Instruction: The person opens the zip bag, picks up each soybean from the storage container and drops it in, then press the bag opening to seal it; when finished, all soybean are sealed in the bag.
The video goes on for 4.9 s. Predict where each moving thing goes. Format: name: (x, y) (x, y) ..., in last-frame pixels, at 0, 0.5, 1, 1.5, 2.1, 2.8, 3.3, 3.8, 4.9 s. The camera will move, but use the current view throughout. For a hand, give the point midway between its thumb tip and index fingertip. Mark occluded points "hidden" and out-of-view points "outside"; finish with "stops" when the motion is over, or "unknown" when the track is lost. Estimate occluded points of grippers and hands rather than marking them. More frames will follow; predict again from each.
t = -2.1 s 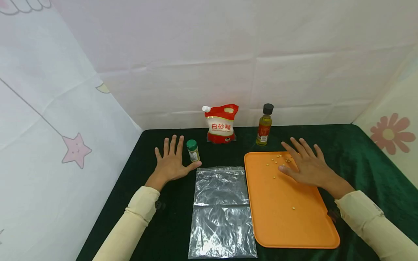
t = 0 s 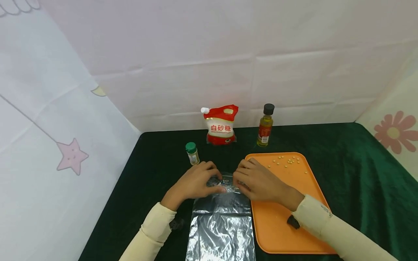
soybean: (278, 164) (278, 164) (272, 164) (229, 184) hidden hidden hidden hidden hidden
soybean: (276, 180) (276, 180) (276, 180) (276, 179) (275, 179) (265, 160) (234, 180) hidden hidden
soybean: (269, 167) (269, 167) (269, 167) (269, 167) (269, 167) hidden hidden (268, 166) (239, 173)
left hand: (217, 185) (210, 192) stops
right hand: (231, 185) (270, 163) (266, 163) (228, 177) (270, 178) (261, 161) (232, 176) (264, 166) (236, 170)

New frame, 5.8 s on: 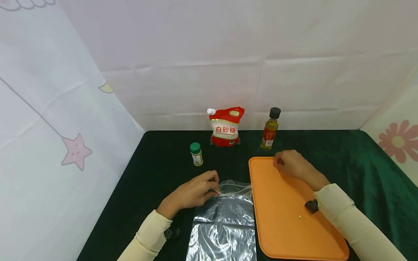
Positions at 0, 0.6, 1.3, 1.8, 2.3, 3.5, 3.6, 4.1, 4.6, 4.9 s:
soybean: (278, 164) (262, 163) hidden hidden hidden hidden hidden hidden hidden hidden
soybean: hidden hidden hidden (287, 169) (280, 156) hidden hidden hidden hidden hidden
soybean: hidden hidden hidden hidden hidden (283, 160) (282, 161) (284, 160) (275, 154) (267, 163)
right hand: (270, 164) (258, 163) (272, 166) (280, 169) (275, 158) (278, 162) (277, 162) (278, 161) (270, 156) (264, 164)

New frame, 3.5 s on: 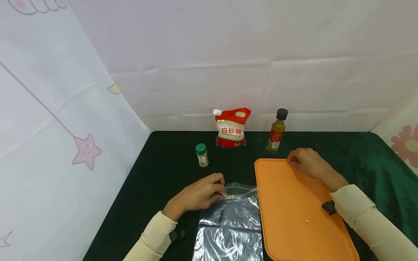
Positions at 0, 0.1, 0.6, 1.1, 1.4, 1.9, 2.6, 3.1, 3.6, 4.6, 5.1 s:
soybean: (289, 162) (288, 163) (291, 162) (281, 156) (273, 165) (255, 178) hidden hidden hidden hidden hidden
soybean: hidden hidden hidden hidden hidden hidden (294, 161) (284, 156) (270, 162) hidden hidden
right hand: (284, 164) (283, 164) (285, 163) (277, 158) (270, 166) (252, 176) (289, 163) (281, 157) (267, 163) (291, 164) (291, 170)

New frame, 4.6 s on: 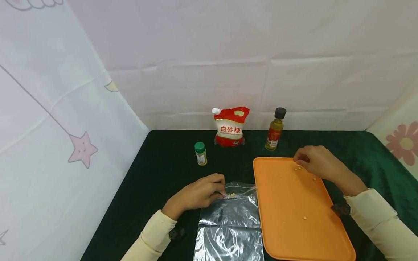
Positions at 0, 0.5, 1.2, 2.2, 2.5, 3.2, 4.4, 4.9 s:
soybean: (295, 169) (295, 168) (287, 158) (253, 171) (241, 185) hidden hidden hidden
soybean: hidden hidden hidden hidden hidden hidden (295, 162) (283, 156)
right hand: (289, 162) (289, 169) (283, 157) (251, 171) (237, 184) (276, 166) (291, 162) (279, 156)

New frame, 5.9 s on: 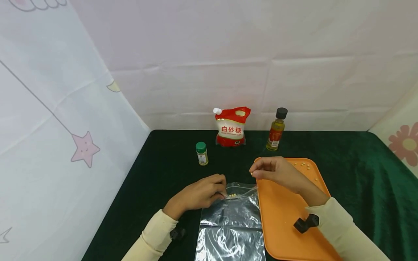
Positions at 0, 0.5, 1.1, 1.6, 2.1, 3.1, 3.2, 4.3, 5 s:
soybean: (251, 173) (242, 187) hidden hidden hidden hidden hidden hidden hidden
soybean: hidden (295, 164) hidden hidden (294, 163) (283, 158) (280, 158) (250, 175) hidden
right hand: (248, 173) (238, 186) (274, 163) (289, 160) (288, 163) (279, 157) (276, 157) (246, 173) (246, 177)

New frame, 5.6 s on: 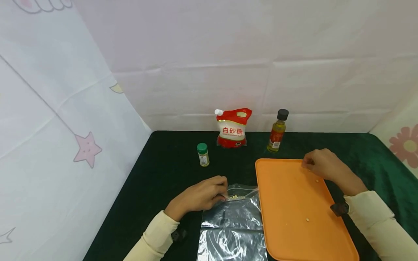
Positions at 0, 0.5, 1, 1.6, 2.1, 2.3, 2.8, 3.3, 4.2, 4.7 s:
soybean: (317, 181) (317, 181) (312, 172) (303, 163) (294, 163) (287, 163) (263, 173) (247, 188) hidden hidden
right hand: (297, 167) (311, 180) (306, 173) (298, 163) (289, 162) (283, 162) (260, 172) (243, 186) (295, 211) (300, 218)

